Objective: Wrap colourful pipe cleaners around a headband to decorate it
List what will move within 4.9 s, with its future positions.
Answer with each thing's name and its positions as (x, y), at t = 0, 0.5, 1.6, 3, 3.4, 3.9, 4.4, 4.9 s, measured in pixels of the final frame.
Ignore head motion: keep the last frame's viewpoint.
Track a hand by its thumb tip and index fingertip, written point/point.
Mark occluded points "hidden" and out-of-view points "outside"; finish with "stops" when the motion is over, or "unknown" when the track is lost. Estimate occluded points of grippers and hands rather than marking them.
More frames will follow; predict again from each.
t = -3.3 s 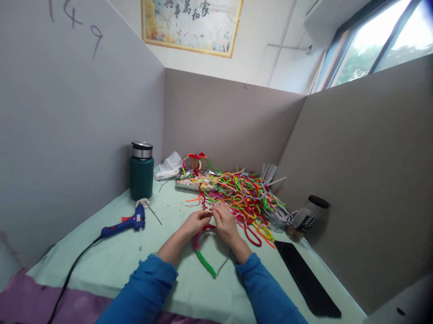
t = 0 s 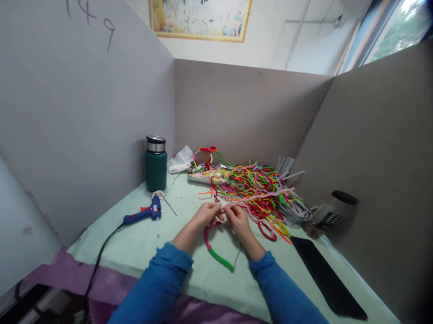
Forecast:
pale pink pipe cleaner: (257, 197) (253, 193) (256, 189) (254, 192) (259, 200) (252, 192) (253, 197) (244, 195)
left hand: (223, 202)/(223, 213) (229, 212)/(224, 218) (222, 218)/(224, 220) (226, 214)/(225, 218) (228, 212)/(225, 219) (225, 216)/(225, 220) (233, 220)/(233, 222) (230, 211)/(229, 218)
right hand: (226, 207)/(226, 211) (228, 207)/(231, 217) (230, 207)/(232, 215) (226, 206)/(230, 211) (236, 202)/(233, 207) (227, 206)/(232, 217) (242, 200)/(239, 206) (232, 203)/(227, 208)

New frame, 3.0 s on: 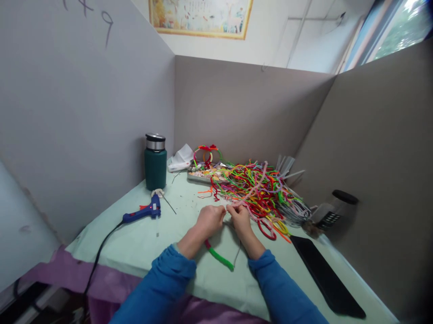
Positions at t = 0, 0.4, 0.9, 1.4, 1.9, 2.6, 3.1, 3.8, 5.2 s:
pale pink pipe cleaner: (254, 191) (259, 199) (252, 191) (253, 196) (244, 194) (248, 198) (246, 201) (248, 202) (255, 192)
left hand: (225, 213)/(224, 217) (228, 211)/(225, 218) (225, 215)/(224, 219) (232, 219)/(233, 221) (230, 211)/(229, 217) (225, 217)/(228, 224) (228, 217)/(229, 223) (225, 215)/(228, 221) (228, 210)/(227, 216)
right hand: (226, 205)/(230, 210) (236, 201)/(233, 206) (227, 205)/(231, 216) (242, 199)/(238, 205) (232, 202)/(227, 207) (245, 199)/(239, 204) (250, 196)/(245, 200) (260, 196)/(254, 197) (239, 199)/(237, 207)

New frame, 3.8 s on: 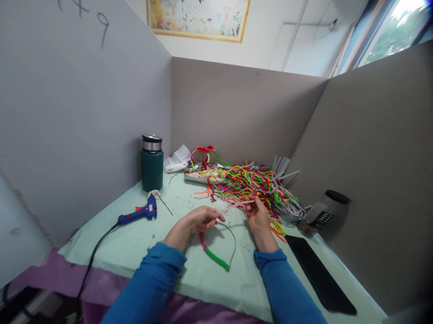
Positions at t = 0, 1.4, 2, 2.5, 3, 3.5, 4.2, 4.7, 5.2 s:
pale pink pipe cleaner: (244, 202) (250, 192) (252, 187) (242, 190) (242, 181) (251, 189) (252, 184) (245, 179) (243, 181)
left hand: (221, 215)/(224, 222) (224, 210)/(223, 216) (220, 208)/(221, 216) (221, 210)/(219, 217) (223, 212)/(220, 217) (223, 211)/(219, 215) (217, 215)/(216, 216) (215, 216)/(216, 216) (218, 213)/(218, 219)
right hand: (256, 196)/(250, 197) (235, 200)/(233, 207) (229, 202)/(228, 208) (226, 204)/(224, 210) (225, 203)/(224, 209) (223, 206)/(223, 210) (220, 207)/(222, 213) stops

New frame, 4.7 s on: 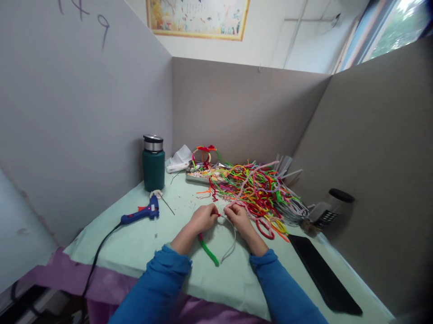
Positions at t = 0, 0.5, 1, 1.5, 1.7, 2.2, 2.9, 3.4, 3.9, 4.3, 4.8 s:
headband partly wrapped in green and pink: (204, 246) (204, 246) (204, 247) (206, 246) (208, 244) (209, 240) (212, 235) (213, 236) (213, 236) (209, 230) (205, 239)
pale pink pipe cleaner: (247, 178) (245, 180) (246, 184) (240, 180) (243, 182) (255, 191) (256, 208) (253, 213) (252, 213) (244, 221) (243, 239)
left hand: (217, 216)/(219, 216) (220, 212)/(220, 218) (224, 214)/(224, 218) (226, 212)/(226, 215) (225, 210)/(226, 211) (222, 205)/(223, 207) (216, 202)/(217, 204) (218, 203)/(221, 203) (219, 202)/(221, 202) (218, 201)/(215, 207) (223, 212)/(219, 216)
right hand: (224, 208)/(227, 214) (224, 209)/(225, 214) (226, 208)/(227, 213) (227, 207)/(229, 212) (226, 207)/(227, 211) (230, 202)/(228, 206) (225, 206)/(219, 208) (230, 205)/(224, 202) (230, 206)/(223, 204) (228, 205)/(227, 203) (224, 212)/(222, 203)

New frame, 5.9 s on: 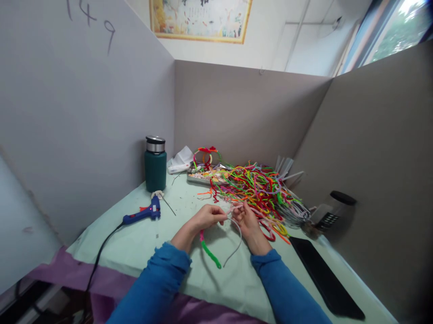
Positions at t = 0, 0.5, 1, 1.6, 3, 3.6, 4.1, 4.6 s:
headband partly wrapped in green and pink: (205, 246) (208, 247) (206, 246) (206, 246) (211, 240) (210, 238) stops
pale pink pipe cleaner: (254, 212) (254, 213) (252, 213) (253, 215) (259, 219) (248, 198) (250, 206) (249, 210)
left hand: (230, 218)/(227, 221) (226, 217)/(224, 219) (228, 213)/(224, 218) (226, 213)/(224, 219) (223, 203)/(222, 207) (220, 204)/(221, 205) (221, 208)/(224, 203) (222, 205)/(223, 207)
right hand: (244, 198)/(236, 204) (228, 208)/(227, 210) (229, 208)/(229, 211) (229, 210)/(228, 213) (226, 210)/(225, 211) (222, 214)/(219, 210) (227, 214)/(224, 209) (228, 212)/(229, 204)

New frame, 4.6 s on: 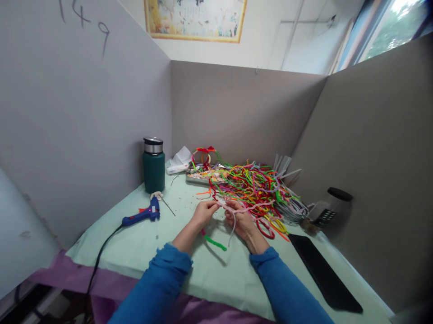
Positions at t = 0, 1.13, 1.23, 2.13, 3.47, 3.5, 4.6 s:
headband partly wrapped in green and pink: (208, 238) (201, 245) (202, 244) (203, 245) (209, 238) (209, 237) (213, 235)
pale pink pipe cleaner: (248, 209) (244, 225) (243, 224) (236, 207) (242, 200) (242, 199) (237, 202)
left hand: (221, 204)/(223, 206) (219, 212)/(219, 219) (221, 212)/(221, 218) (222, 213)/(222, 219) (219, 204)/(220, 207) (218, 203)/(219, 206) (217, 203)/(216, 206)
right hand: (227, 211)/(228, 203) (231, 208)/(225, 220) unknown

